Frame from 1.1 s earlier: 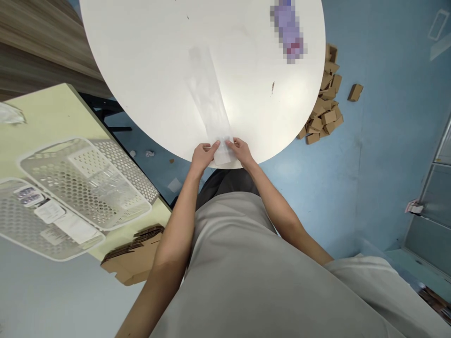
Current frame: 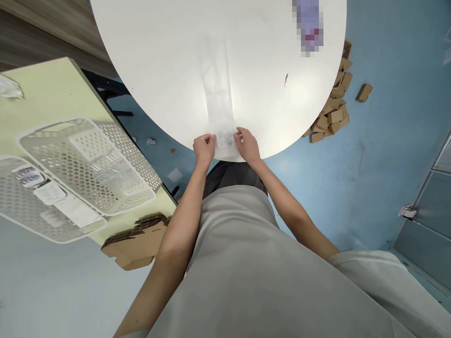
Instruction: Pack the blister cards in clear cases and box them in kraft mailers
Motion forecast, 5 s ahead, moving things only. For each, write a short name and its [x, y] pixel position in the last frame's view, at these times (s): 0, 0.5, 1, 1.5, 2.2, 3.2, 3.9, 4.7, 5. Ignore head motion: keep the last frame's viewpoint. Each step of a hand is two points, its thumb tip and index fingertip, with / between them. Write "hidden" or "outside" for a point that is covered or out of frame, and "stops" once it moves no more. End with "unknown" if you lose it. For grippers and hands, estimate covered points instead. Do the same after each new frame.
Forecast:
translucent white wrap packet: [220, 100] [216, 96] [214, 90] [213, 96] [209, 90] [210, 87] [196, 71] [207, 93] [207, 87]
left hand: [214, 135]/[215, 143] [214, 136]/[213, 133] [221, 135]/[227, 128] [223, 144]/[219, 128] [208, 126]/[209, 129] [219, 122]/[215, 111] [217, 102]/[207, 82] [211, 114]/[208, 100] [205, 91]/[200, 96]
right hand: [231, 135]/[232, 129] [231, 148]/[217, 133] [232, 147]/[219, 134] [228, 133]/[226, 130] [224, 118]/[230, 116] [223, 122]/[220, 113] [212, 102]/[203, 87] [217, 113]/[217, 105] [209, 84]/[219, 97]

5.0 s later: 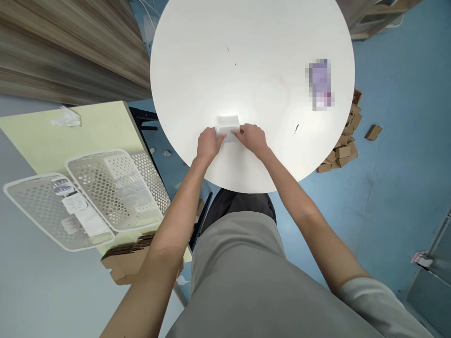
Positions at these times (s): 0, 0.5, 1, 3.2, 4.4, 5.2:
translucent white wrap packet: [228, 129] [231, 129] [231, 135] [194, 114] [198, 119] [198, 119]
kraft cardboard mailer box: [130, 263] [130, 263] [130, 263] hidden [143, 255] [122, 294]
left hand: [226, 132]/[221, 133] [231, 132]/[234, 123] [228, 142]/[228, 134] unknown
right hand: [230, 128]/[238, 136] [233, 127]/[238, 139] [233, 138]/[238, 142] [203, 130]/[206, 127] [183, 258]/[184, 249] outside/[130, 297]

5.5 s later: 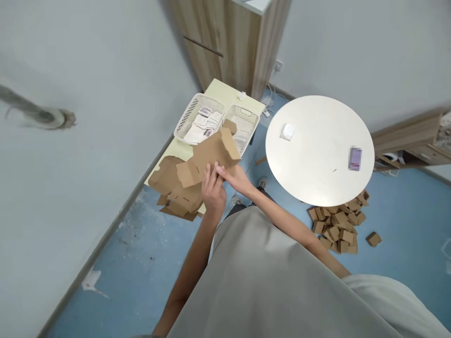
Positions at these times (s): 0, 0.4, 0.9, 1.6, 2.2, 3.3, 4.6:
kraft cardboard mailer box: [209, 157] [285, 142] [329, 138] [306, 150] [303, 146] [304, 152] [308, 151]
left hand: [218, 179]/[223, 165] [265, 165]/[282, 155] [312, 152]/[325, 150] [291, 166]/[295, 164] [294, 165]/[294, 166] [291, 155]/[286, 154] [291, 158]/[293, 157]
right hand: [216, 167]/[212, 162] [302, 156]/[292, 162] [347, 154]/[333, 158] [321, 154]/[323, 154] [312, 147]/[313, 144] [302, 170]/[311, 153] [317, 169]/[317, 170]

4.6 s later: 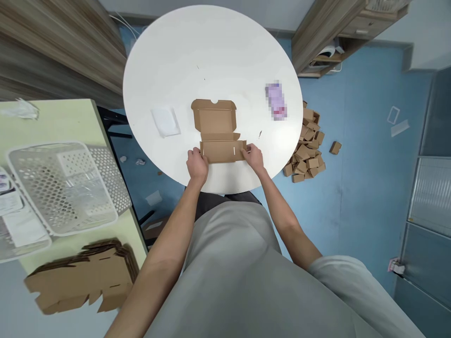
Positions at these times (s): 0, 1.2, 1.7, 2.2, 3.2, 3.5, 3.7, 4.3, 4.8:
translucent white wrap packet: [166, 121] [166, 121] [166, 121] [166, 121] [165, 120] [166, 122] [173, 132] [178, 155] [206, 147]
left hand: [201, 158]/[204, 153] [204, 159]/[205, 154] [205, 158]/[206, 154] [205, 156]/[206, 154] [170, 122]/[150, 117] [181, 131]/[164, 119] [182, 143]/[170, 131] [184, 157]/[177, 160] [201, 148]/[201, 148]
right hand: [242, 149]/[245, 146] [230, 150]/[229, 138] [235, 145]/[238, 133] [236, 148]/[236, 146] [241, 153]/[239, 155] [240, 152]/[240, 154] [237, 149]/[241, 147] [181, 167]/[183, 163] [209, 153]/[211, 150]

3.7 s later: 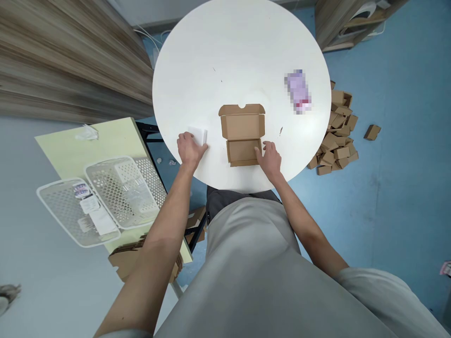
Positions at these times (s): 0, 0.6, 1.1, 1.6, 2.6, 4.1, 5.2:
translucent white wrap packet: [197, 137] [204, 159] [228, 152] [242, 150] [244, 153] [244, 153] hidden
kraft cardboard mailer box: [243, 137] [245, 131] [245, 131] [245, 131] [246, 139] [246, 148] [247, 158]
left hand: [205, 146]/[194, 136] [209, 160]/[202, 163] [224, 153]/[223, 152] [238, 151]/[237, 150] [229, 154]/[224, 155] unknown
right hand: [257, 148]/[262, 145] [206, 170]/[208, 166] [231, 157]/[232, 153] [248, 150]/[249, 149] [264, 150]/[261, 151] [258, 142]/[257, 129] [261, 169]/[259, 152]

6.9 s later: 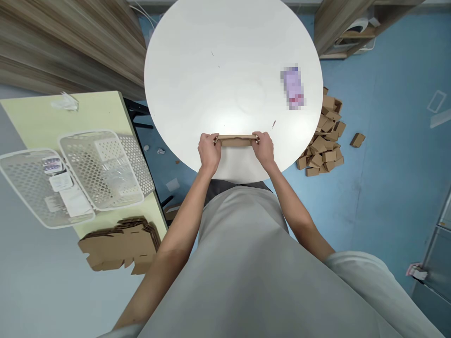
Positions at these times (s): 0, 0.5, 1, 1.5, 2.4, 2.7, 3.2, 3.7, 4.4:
kraft cardboard mailer box: [236, 141] [236, 140] [236, 138] [234, 138] [272, 182] [295, 193] [326, 178] [375, 160] hidden
left hand: [221, 139]/[221, 134] [219, 141]/[218, 133] [219, 144]/[219, 134] [219, 140]/[213, 127] [257, 189]/[254, 186] [281, 197]/[279, 194] [314, 184]/[314, 180] [352, 176]/[351, 166] [327, 175]/[325, 170]
right hand: [252, 138]/[250, 133] [250, 139]/[250, 133] [254, 145]/[250, 137] [252, 143]/[252, 130] [292, 196]/[292, 189] [314, 207]/[312, 204] [344, 188]/[339, 189] [377, 180]/[371, 173] [348, 167]/[340, 165]

